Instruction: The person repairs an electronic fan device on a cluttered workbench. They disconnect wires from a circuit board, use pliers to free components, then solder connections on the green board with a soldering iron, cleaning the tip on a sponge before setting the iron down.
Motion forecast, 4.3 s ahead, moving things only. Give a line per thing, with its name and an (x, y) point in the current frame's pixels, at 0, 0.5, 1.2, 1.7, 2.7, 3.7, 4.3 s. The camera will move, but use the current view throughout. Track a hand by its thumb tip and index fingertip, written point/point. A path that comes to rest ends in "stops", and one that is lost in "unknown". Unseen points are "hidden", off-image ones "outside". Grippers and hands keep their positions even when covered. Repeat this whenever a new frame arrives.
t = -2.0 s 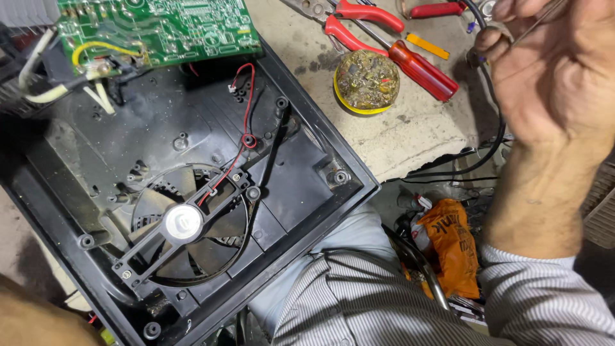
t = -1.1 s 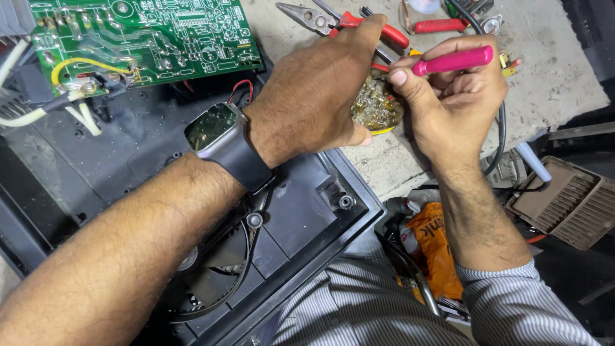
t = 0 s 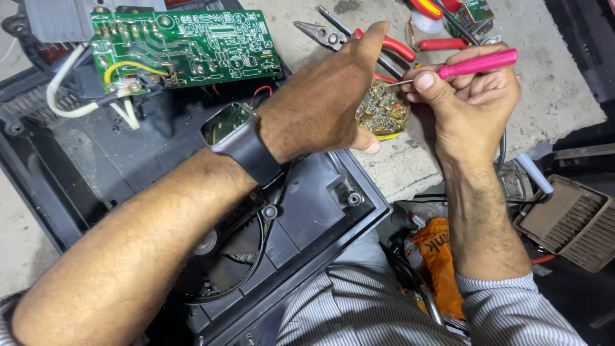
green circuit board with heatsink: (183, 50) (187, 48) (210, 45) (204, 49) (212, 46) stops
small pink screwdriver: (456, 69) (449, 4) (263, 62) (247, 68) (253, 96) (251, 91) (242, 90)
left hand: (380, 147)/(380, 13) (60, 25)/outside (156, 102)/outside (157, 105)/(78, 9) (169, 127)/(62, 4) (170, 128)/outside (171, 129)/outside
right hand: (421, 71)/(453, 65) (454, 3)/(449, 7) (246, 67)/(252, 61) (229, 79)/(230, 64) (227, 107)/(231, 98) (231, 111)/(235, 100) (218, 104)/(217, 90)

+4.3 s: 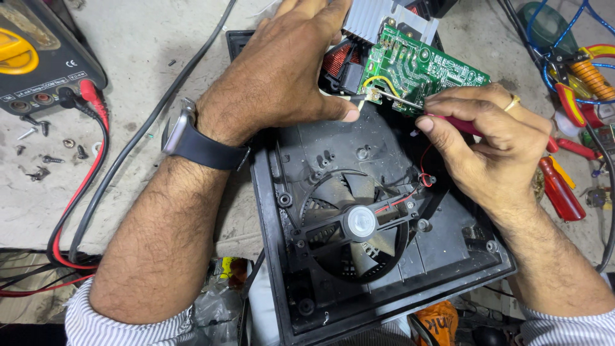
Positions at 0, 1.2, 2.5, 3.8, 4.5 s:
green circuit board with heatsink: (418, 69) (419, 70) (402, 80) (350, 67) (358, 70)
small pink screwdriver: (437, 115) (437, 117) hidden (581, 186) (581, 186)
left hand: (348, 119)/outside (349, 124)/outside (333, 107)/(325, 41) (293, 113)/(291, 105) (298, 105)/(301, 85)
right hand: (423, 118)/(436, 108) (419, 119)/(435, 110) (612, 174)/outside outside outside

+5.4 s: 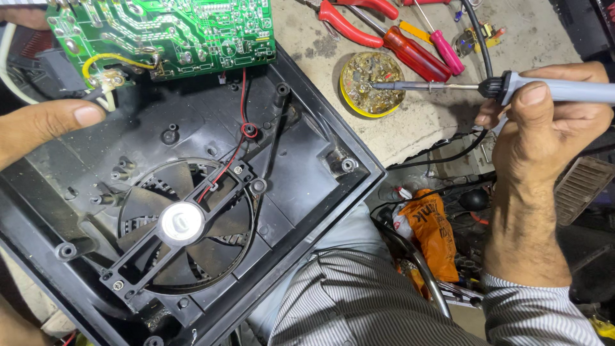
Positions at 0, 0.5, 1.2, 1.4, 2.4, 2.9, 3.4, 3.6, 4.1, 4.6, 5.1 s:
green circuit board with heatsink: (161, 35) (160, 36) (161, 31) (156, 26) (154, 17) (163, 18) (167, 17) (165, 17) (162, 16) (169, 19) (162, 24)
gray soldering iron: (500, 87) (496, 83) (512, 59) (526, 54) outside outside outside outside outside outside outside
left hand: (100, 119)/(87, 73) (102, 121)/(83, 71) (108, 124)/(80, 65) (112, 120)/(79, 57) (122, 101)/(63, 49) (134, 85)/outside (133, 83)/outside (132, 84)/outside (130, 82)/outside (136, 96)/(58, 10) (136, 101)/(65, 28)
right hand: (530, 95)/(527, 89) (529, 89)/(527, 84) (559, 47)/(524, 84) (575, 39)/(529, 73) outside outside outside outside outside outside outside

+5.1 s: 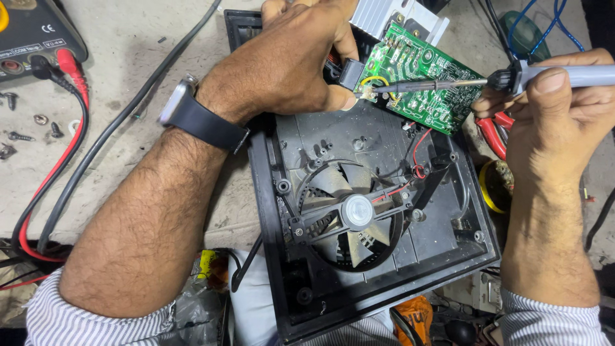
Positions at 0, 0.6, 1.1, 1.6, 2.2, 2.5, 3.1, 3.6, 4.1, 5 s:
green circuit board with heatsink: (421, 79) (420, 79) (422, 79) (423, 79) (425, 77) (426, 77) (425, 77) (425, 78) (423, 78) (406, 84)
gray soldering iron: (505, 80) (501, 86) (499, 89) (505, 88) (515, 86) (509, 82) (514, 84) (509, 84) (508, 86) outside
left hand: (352, 109)/(356, 47) (347, 108)/(343, 62) (348, 109)/(348, 63) (354, 108)/(349, 57) (351, 101)/outside (350, 103)/outside (350, 103)/outside (350, 103)/outside (347, 103)/outside (326, 104)/(346, 34)
right hand: (555, 89)/(544, 92) (547, 95)/(537, 94) (540, 100)/(526, 99) (547, 97)/(540, 91) (557, 97)/(553, 86) (554, 90)/(552, 82) (556, 94)/(554, 86) (552, 90)/(555, 80) (549, 88)/(549, 85) outside

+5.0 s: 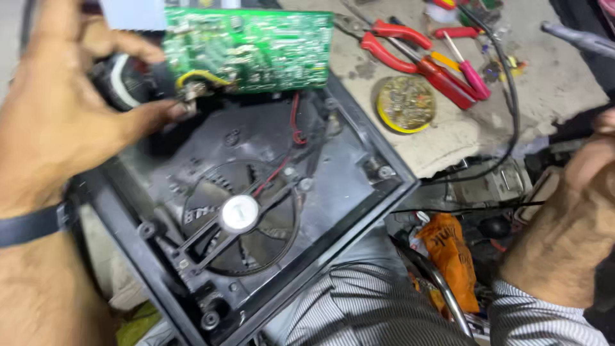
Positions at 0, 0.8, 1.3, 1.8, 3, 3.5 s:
green circuit board with heatsink: (245, 52) (215, 62) (228, 54) (255, 39) (229, 32) (238, 44)
gray soldering iron: (591, 42) (524, 71) (498, 60) (476, 51) outside outside
left hand: (178, 115)/(136, 41) (161, 120)/(130, 83) unknown
right hand: outside/(604, 121) (574, 58)/(544, 83) (532, 34)/(518, 68) (496, 26)/(487, 45) outside outside

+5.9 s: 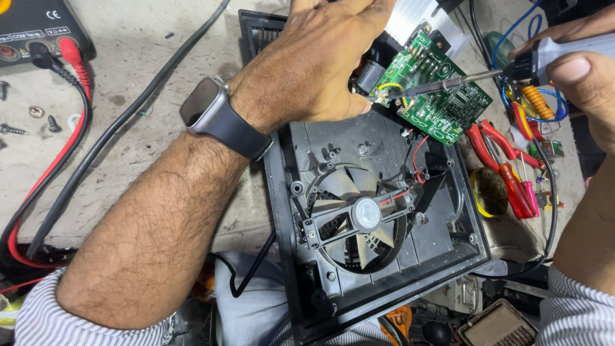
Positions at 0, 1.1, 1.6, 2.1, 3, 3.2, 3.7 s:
green circuit board with heatsink: (430, 86) (434, 86) (434, 87) (437, 90) stops
gray soldering iron: (524, 68) (529, 75) (524, 103) (519, 101) (510, 98) (507, 97) (500, 94)
left hand: (365, 108)/outside (367, 108)/outside (368, 109)/outside (367, 102)/(399, 9) (363, 116)/outside (363, 115)/outside (361, 110)/outside
right hand: (563, 78)/(540, 57) (574, 79)/(557, 73) (558, 117)/(549, 105) unknown

